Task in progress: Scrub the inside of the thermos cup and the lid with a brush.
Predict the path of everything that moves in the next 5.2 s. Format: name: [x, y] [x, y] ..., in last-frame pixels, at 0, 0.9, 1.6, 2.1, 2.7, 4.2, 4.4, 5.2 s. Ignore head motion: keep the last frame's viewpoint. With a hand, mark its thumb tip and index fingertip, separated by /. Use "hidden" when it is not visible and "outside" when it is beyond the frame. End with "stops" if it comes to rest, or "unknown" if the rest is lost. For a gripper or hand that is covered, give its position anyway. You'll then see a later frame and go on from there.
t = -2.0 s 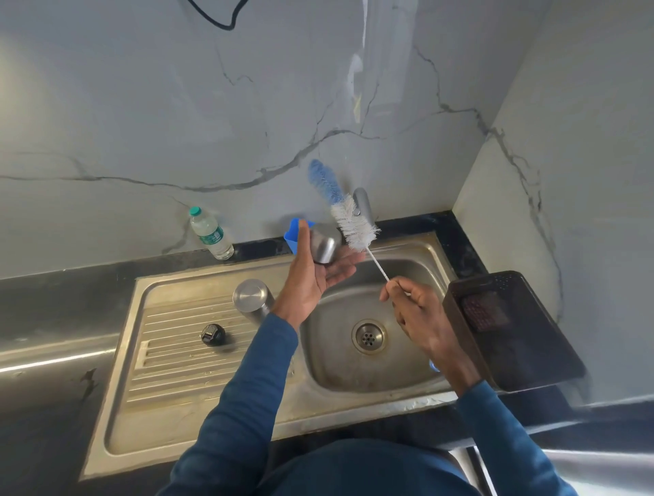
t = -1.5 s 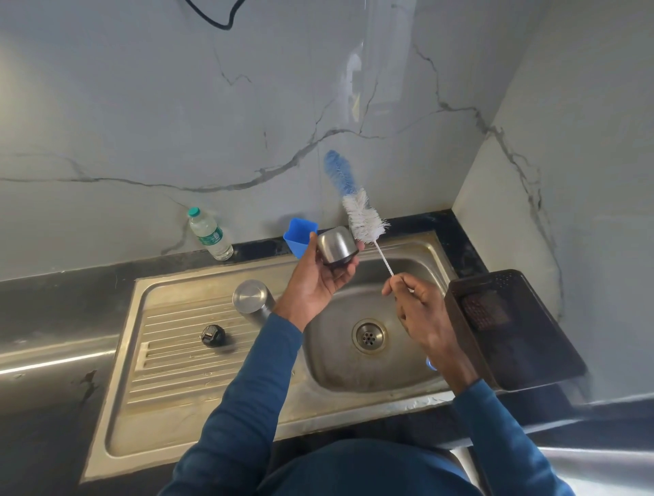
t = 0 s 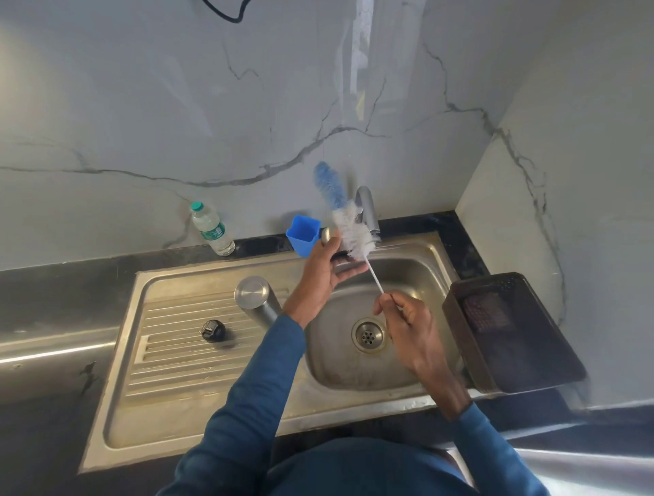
blue and white bottle brush: [359, 243] [359, 231] [359, 235] [366, 227] [351, 238] [352, 246] [353, 225] [355, 227]
small steel thermos cup: [333, 240] [331, 237] [329, 225] [341, 235] [325, 231] [317, 227] [321, 223] [329, 232]
left hand: [341, 234]/[350, 238] [350, 239]/[330, 230] [341, 222]/[334, 223] [350, 234]/[348, 237] [330, 227]/[336, 229] [328, 231]/[323, 228] [320, 223]/[327, 224] [329, 224]/[336, 228]
right hand: [386, 297]/[378, 315] [384, 288]/[375, 306] [384, 295]/[375, 312] [389, 286]/[379, 304] [380, 297]/[370, 315] [379, 300]/[370, 321] [383, 283]/[373, 303] [383, 285]/[374, 304]

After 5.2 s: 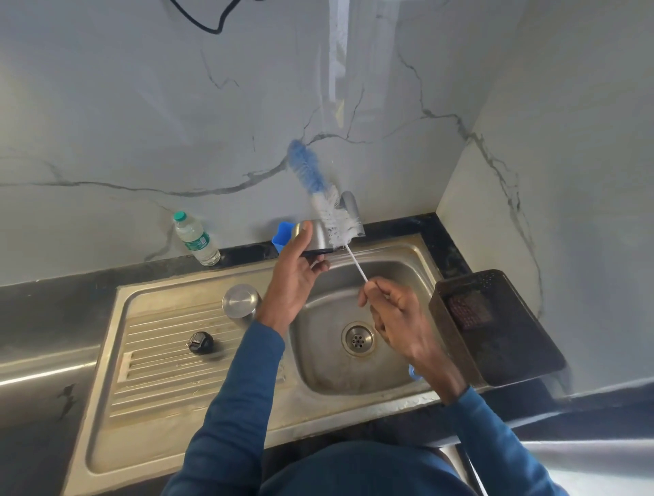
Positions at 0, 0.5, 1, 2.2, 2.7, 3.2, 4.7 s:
blue and white bottle brush: [341, 231] [341, 237] [341, 248] [342, 255] [345, 295] [345, 317] [280, 304]
small steel thermos cup: [316, 236] [311, 237] [306, 236] [306, 248] [306, 281] [309, 325] [208, 360]
left hand: [315, 229]/[322, 233] [300, 231]/[314, 235] [315, 228]/[315, 230] [290, 234]/[313, 242] [306, 261]/[314, 261] [333, 322]/[329, 308] [231, 374]/[216, 349]
right hand: [371, 286]/[363, 306] [371, 291]/[364, 310] [371, 299]/[364, 321] [372, 307]/[366, 326] [377, 352]/[371, 373] [395, 364]/[393, 389] [306, 353]/[293, 369]

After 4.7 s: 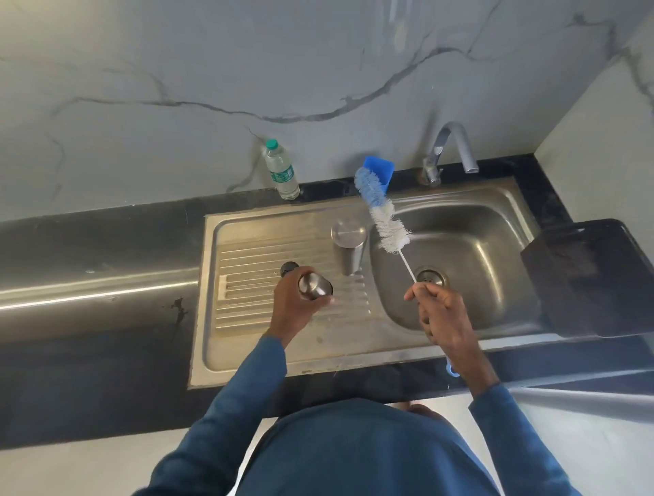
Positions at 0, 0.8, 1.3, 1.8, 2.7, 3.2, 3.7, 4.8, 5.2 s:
blue and white bottle brush: [393, 237] [382, 230] [385, 231] [421, 233] [546, 188] [552, 152] [527, 149] [553, 148] [543, 153]
small steel thermos cup: [314, 286] [318, 268] stops
black thermos lid: [289, 270] [289, 270] [292, 270] [317, 275] [533, 243] [519, 218] [514, 223] [512, 208] [476, 200]
left hand: [334, 301]/[318, 278] [322, 282]/[320, 258] [296, 285]/[296, 266] [339, 290]/[321, 263] [543, 260]/[535, 220] [512, 224]/[498, 205] [502, 215]/[496, 206] [503, 210]/[498, 204] [470, 197]/[470, 195]
right hand: [419, 287]/[407, 301] [404, 279]/[391, 289] [407, 280]/[394, 291] [439, 286]/[426, 298] [550, 246]/[517, 252] [513, 238]/[513, 218] [499, 242]/[513, 214] [515, 226]/[520, 210] [536, 210]/[519, 209]

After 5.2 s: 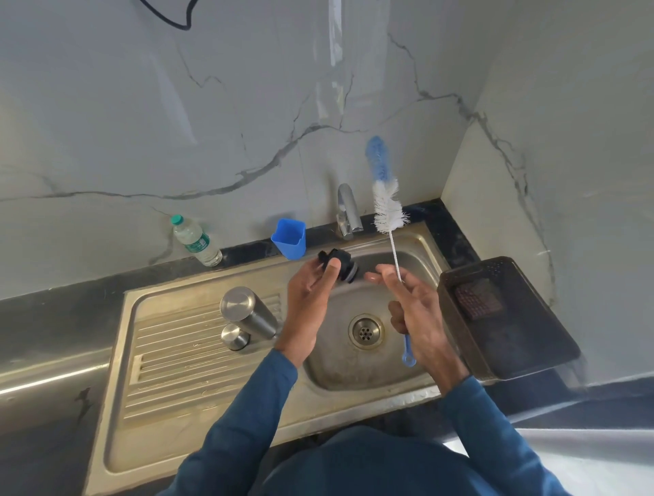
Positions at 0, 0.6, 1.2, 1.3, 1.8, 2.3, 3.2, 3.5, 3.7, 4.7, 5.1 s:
blue and white bottle brush: [388, 217] [334, 249] [341, 242] [345, 234] [346, 237] [350, 238] [353, 230] [359, 226] [350, 242] [346, 242] [357, 228]
black thermos lid: [339, 265] [310, 246] [320, 244] [326, 248] [319, 237] [323, 239] [327, 227] [340, 233] [315, 221] [322, 241] [338, 240]
left hand: [333, 262]/[339, 258] [304, 239]/[315, 234] [319, 238]/[326, 235] [324, 241]/[330, 237] [313, 232]/[325, 231] [313, 235]/[321, 235] [326, 225]/[331, 223] [333, 232]/[345, 232] [308, 219]/[318, 219] [326, 225]/[332, 225] [340, 235]/[345, 233]
right hand: [390, 270]/[381, 268] [372, 297]/[363, 314] [372, 290]/[363, 306] [374, 286]/[366, 301] [375, 289]/[367, 306] [377, 292]/[370, 309] [379, 284]/[373, 302] [383, 282]/[375, 299] [377, 294]/[372, 313] [373, 294]/[367, 314] [381, 284]/[373, 302]

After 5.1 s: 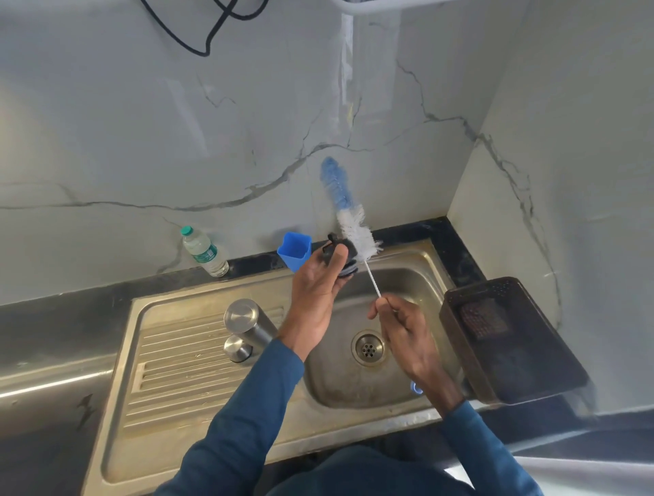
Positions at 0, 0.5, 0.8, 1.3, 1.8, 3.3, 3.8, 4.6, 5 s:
blue and white bottle brush: [361, 244] [357, 253] [363, 245] [345, 250] [343, 257] [348, 257] [339, 267] [336, 259] [343, 259]
black thermos lid: [342, 257] [330, 243] [343, 259] [335, 267] [315, 251] [316, 249] [306, 247] [310, 250] [312, 251]
left hand: [344, 252]/[349, 249] [320, 239]/[335, 239] [332, 250]/[352, 249] [326, 256]/[340, 249] [318, 238]/[325, 239] [324, 246]/[327, 243] [313, 244]/[319, 243] [304, 249]/[316, 242] [319, 249]/[324, 240]
right hand: [383, 301]/[375, 319] [381, 308]/[374, 328] [387, 302]/[379, 320] [374, 302]/[369, 323] [369, 308]/[366, 330] [371, 309]/[367, 330] [365, 318]/[363, 341] [364, 308]/[361, 332] [369, 307]/[366, 329]

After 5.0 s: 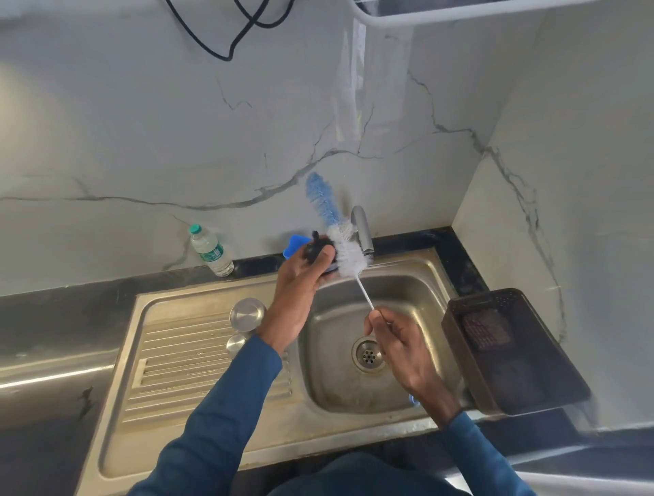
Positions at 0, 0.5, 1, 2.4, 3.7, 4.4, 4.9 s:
blue and white bottle brush: [352, 262] [353, 261] [362, 255] [350, 271] [356, 274] [356, 265] [351, 275]
black thermos lid: [321, 253] [327, 260] [336, 259] [316, 264] [319, 270] [327, 271] [316, 263]
left hand: [329, 251]/[333, 243] [324, 265]/[334, 257] [323, 260]/[332, 253] [317, 246]/[325, 257] [338, 270]/[335, 263] [321, 260]/[335, 257] [302, 246]/[324, 251]
right hand: [375, 311]/[371, 332] [378, 312]/[373, 334] [384, 309]/[379, 333] [382, 324]/[382, 346] [385, 324]/[382, 348] [384, 318]/[380, 342] [378, 327]/[375, 354]

